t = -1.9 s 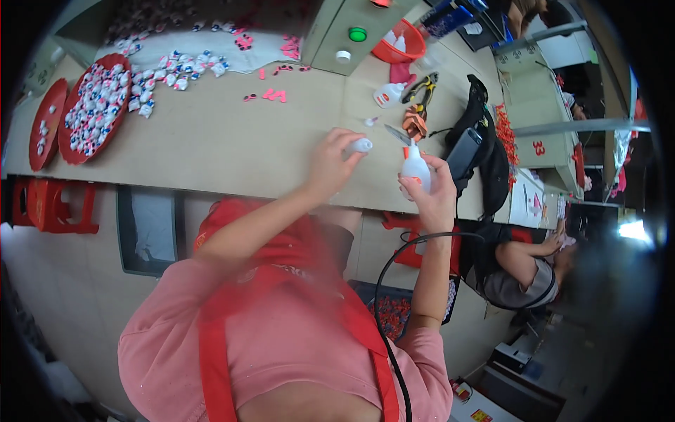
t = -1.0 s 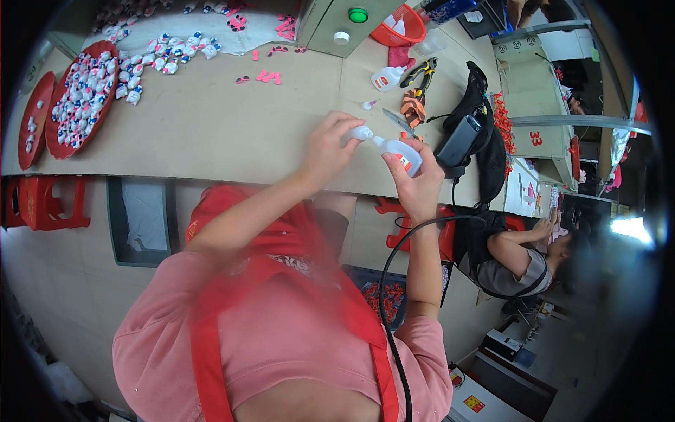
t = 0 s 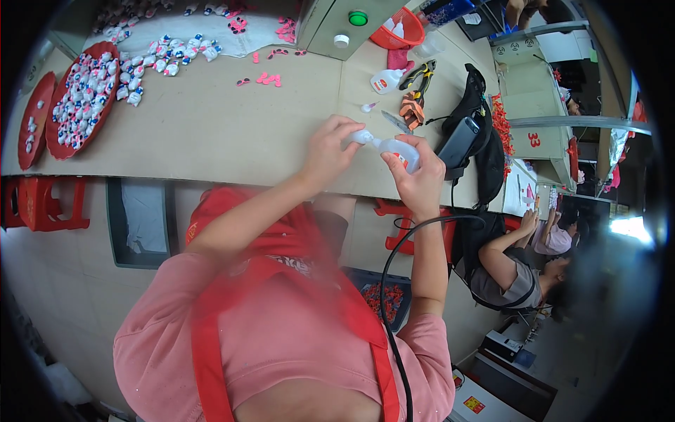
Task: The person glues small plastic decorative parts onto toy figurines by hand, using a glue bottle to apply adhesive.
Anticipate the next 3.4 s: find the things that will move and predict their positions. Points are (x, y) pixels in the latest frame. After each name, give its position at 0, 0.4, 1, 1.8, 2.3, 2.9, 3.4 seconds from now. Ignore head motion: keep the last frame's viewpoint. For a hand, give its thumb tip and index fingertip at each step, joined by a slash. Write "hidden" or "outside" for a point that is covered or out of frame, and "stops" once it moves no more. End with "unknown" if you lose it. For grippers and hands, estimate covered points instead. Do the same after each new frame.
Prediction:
small translucent glue applicator bottle: (358, 137) (357, 138) (342, 136) (343, 148) (335, 143) (360, 128) (364, 130)
white glue bottle with red label: (400, 155) (401, 155) (414, 114) (389, 17) stops
white glue bottle with red label: (386, 80) (386, 80) (386, 80) (386, 80) (386, 81) (423, 160) (416, 167)
left hand: (361, 141)/(362, 126) (356, 142)/(360, 126) (349, 144)/(348, 128) (344, 154)/(348, 137) (340, 148)/(341, 133) (363, 137)/(364, 120) (364, 135)/(368, 118)
right hand: (390, 153)/(402, 143) (389, 152)/(401, 143) (408, 117)/(407, 105) (411, 34)/(413, 28) (368, 89)/(384, 83) (406, 164)/(416, 151) (399, 170)/(407, 158)

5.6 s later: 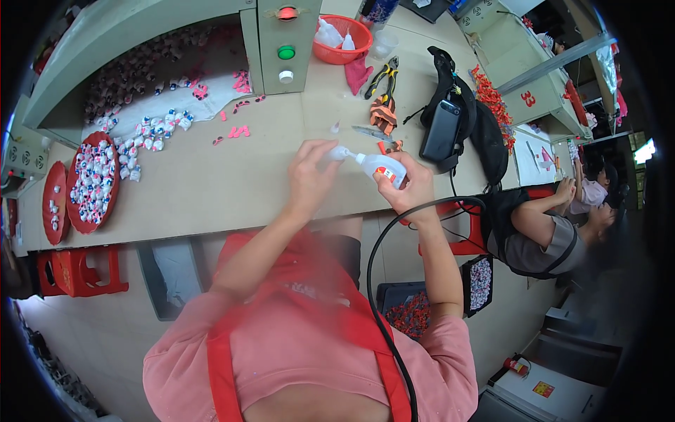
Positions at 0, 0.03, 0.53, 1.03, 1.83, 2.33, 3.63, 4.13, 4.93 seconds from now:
white glue bottle with red label: (384, 169) (384, 168) (383, 168) (379, 165) (339, 82) stops
small needle nozzle cap: (335, 129) (335, 129) (335, 129) (335, 129) (335, 129) (341, 125) (338, 160) (340, 159) (345, 157)
left hand: (338, 161)/(335, 144) (338, 161)/(335, 144) (336, 160)/(332, 144) (338, 160)/(334, 143) (333, 171)/(328, 156) (340, 169)/(336, 155) (337, 170)/(335, 158) (333, 168)/(330, 155) (332, 170)/(329, 154)
right hand: (379, 175)/(387, 161) (379, 175)/(387, 161) (377, 175)/(384, 161) (373, 171)/(377, 162) (343, 93)/(350, 84) (343, 134)/(346, 126) (340, 165)/(350, 155) (337, 165)/(337, 153) (337, 169)/(338, 149)

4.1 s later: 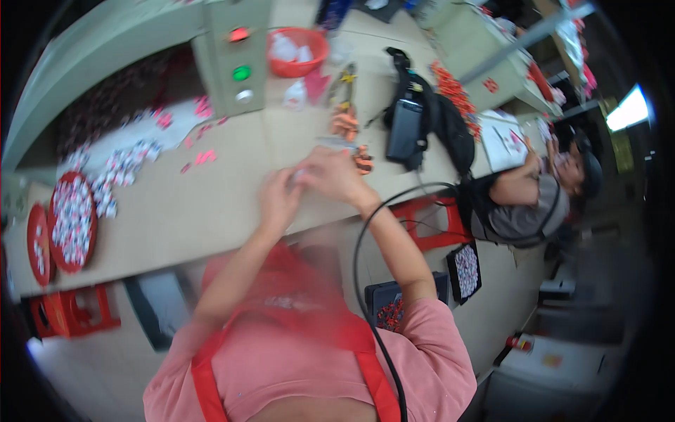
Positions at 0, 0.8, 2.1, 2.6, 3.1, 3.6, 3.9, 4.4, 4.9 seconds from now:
small translucent glue applicator bottle: (295, 179) (293, 177) (288, 191) (289, 179) (266, 169) (261, 174) (271, 169) (285, 174) (287, 177)
white glue bottle with red label: (295, 95) (295, 95) (297, 55) hidden hidden hidden hidden hidden hidden
small needle nozzle cap: (301, 174) (303, 172) hidden (295, 174) (273, 165) (268, 173) (277, 166) (288, 169) (296, 173)
left hand: (298, 183)/(293, 170) (297, 184)/(292, 169) (299, 190)/(293, 179) (295, 185)/(287, 175) (279, 173)/(274, 163) (270, 177)/(264, 166) (286, 170)/(279, 163) (293, 177)/(288, 169) (300, 179)/(290, 172)
right hand: (301, 179)/(299, 168) (300, 183)/(300, 164) (305, 68)/(306, 53) (348, 257)/(345, 257) (313, 309)/(313, 304) (324, 282)/(324, 281) (346, 278)/(346, 278) (325, 215)/(335, 212) (301, 184)/(308, 170)

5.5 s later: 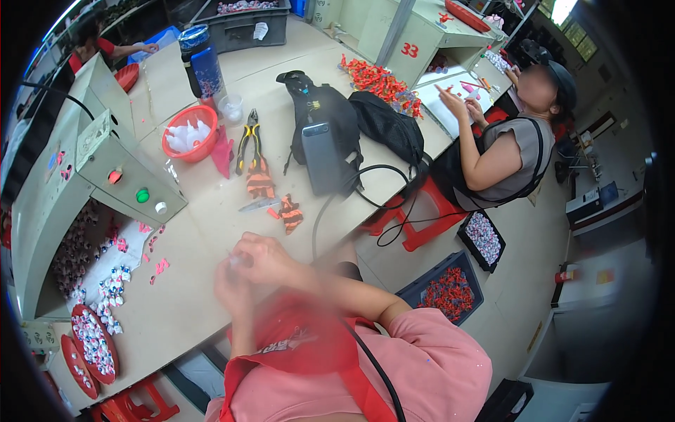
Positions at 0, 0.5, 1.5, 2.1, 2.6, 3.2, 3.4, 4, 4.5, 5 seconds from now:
small translucent glue applicator bottle: (233, 263) (243, 267) (246, 270) (245, 272) (245, 274) (244, 279) (244, 281) (246, 271) (248, 263) (249, 262)
small needle nozzle cap: (235, 257) (236, 231) (229, 237) stops
orange and brown striped rag: (290, 213) (290, 213) (246, 257) (244, 258) (242, 259) (235, 266) (233, 266) (239, 248) (267, 247) (265, 239)
left hand: (242, 266)/(233, 259) (251, 266)/(239, 260) (253, 269)/(242, 261) (246, 276)/(241, 270) (253, 268)/(244, 260) (251, 271)/(243, 263) (250, 271)/(243, 264) (249, 265)/(241, 258) (256, 264)/(244, 257) (255, 264)/(245, 258)
right hand: (236, 264)/(237, 255) (236, 240)/(240, 230) (254, 269)/(241, 251) (237, 280)/(236, 272) (241, 254)/(243, 251) (247, 271)/(239, 261) (241, 271)/(239, 266) (235, 252)/(239, 248) (267, 250)/(262, 244) (266, 244)/(261, 238)

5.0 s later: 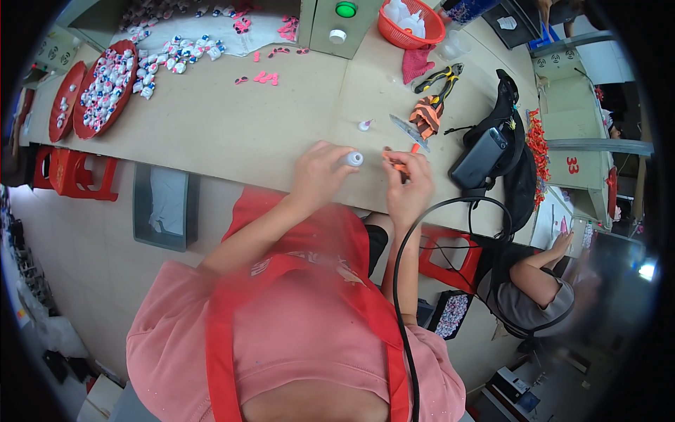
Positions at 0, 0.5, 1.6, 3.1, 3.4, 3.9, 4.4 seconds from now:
small translucent glue applicator bottle: (350, 160) (352, 159) (357, 138) (357, 141) (356, 142) (361, 133) (358, 141)
small needle nozzle cap: (365, 126) (367, 126) (399, 148) (369, 139) (369, 141) (371, 132) (367, 137)
orange and brown striped rag: (399, 165) (423, 168) stops
left hand: (353, 167)/(352, 153) (355, 168)/(352, 151) (360, 149)/(358, 130) (354, 149)/(355, 135) (354, 149)/(357, 137) (355, 144)/(357, 129) (358, 148)/(360, 134)
right hand: (384, 165)/(389, 157) (366, 129)/(376, 114) (413, 132)/(388, 146) (362, 143)/(367, 133) (359, 140)/(372, 139) (360, 141)/(371, 127) (362, 145)/(382, 137)

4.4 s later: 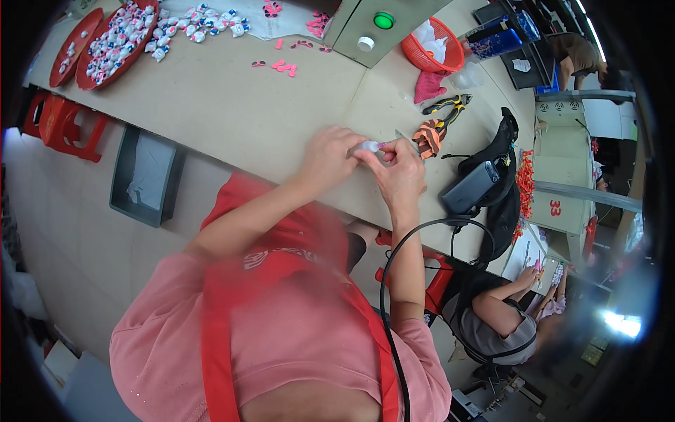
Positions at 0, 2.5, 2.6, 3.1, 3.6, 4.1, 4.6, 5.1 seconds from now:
small translucent glue applicator bottle: (361, 148) (360, 145) (360, 142) (366, 156) (359, 171) (301, 205) (306, 215) (305, 202)
small needle nozzle cap: (373, 147) (374, 144) (371, 142) (372, 140) (377, 164) (317, 184) (318, 196) (317, 180)
orange and brown striped rag: (418, 186) (418, 186) (418, 186) (408, 180) (389, 152) (381, 147) (332, 126) (339, 124)
left hand: (359, 155)/(364, 142) (358, 151)/(362, 138) (356, 149)/(361, 134) (374, 156)/(379, 155) (366, 164)/(368, 175) (318, 185)/(329, 191) (317, 185)/(331, 193) (313, 166)/(332, 178)
right hand: (364, 152)/(385, 149) (360, 141)/(370, 140) (360, 143)/(375, 139) (412, 184)/(413, 182) (393, 158)/(390, 152) (389, 155)/(384, 152) (423, 158)/(426, 149) (341, 132)/(345, 123)

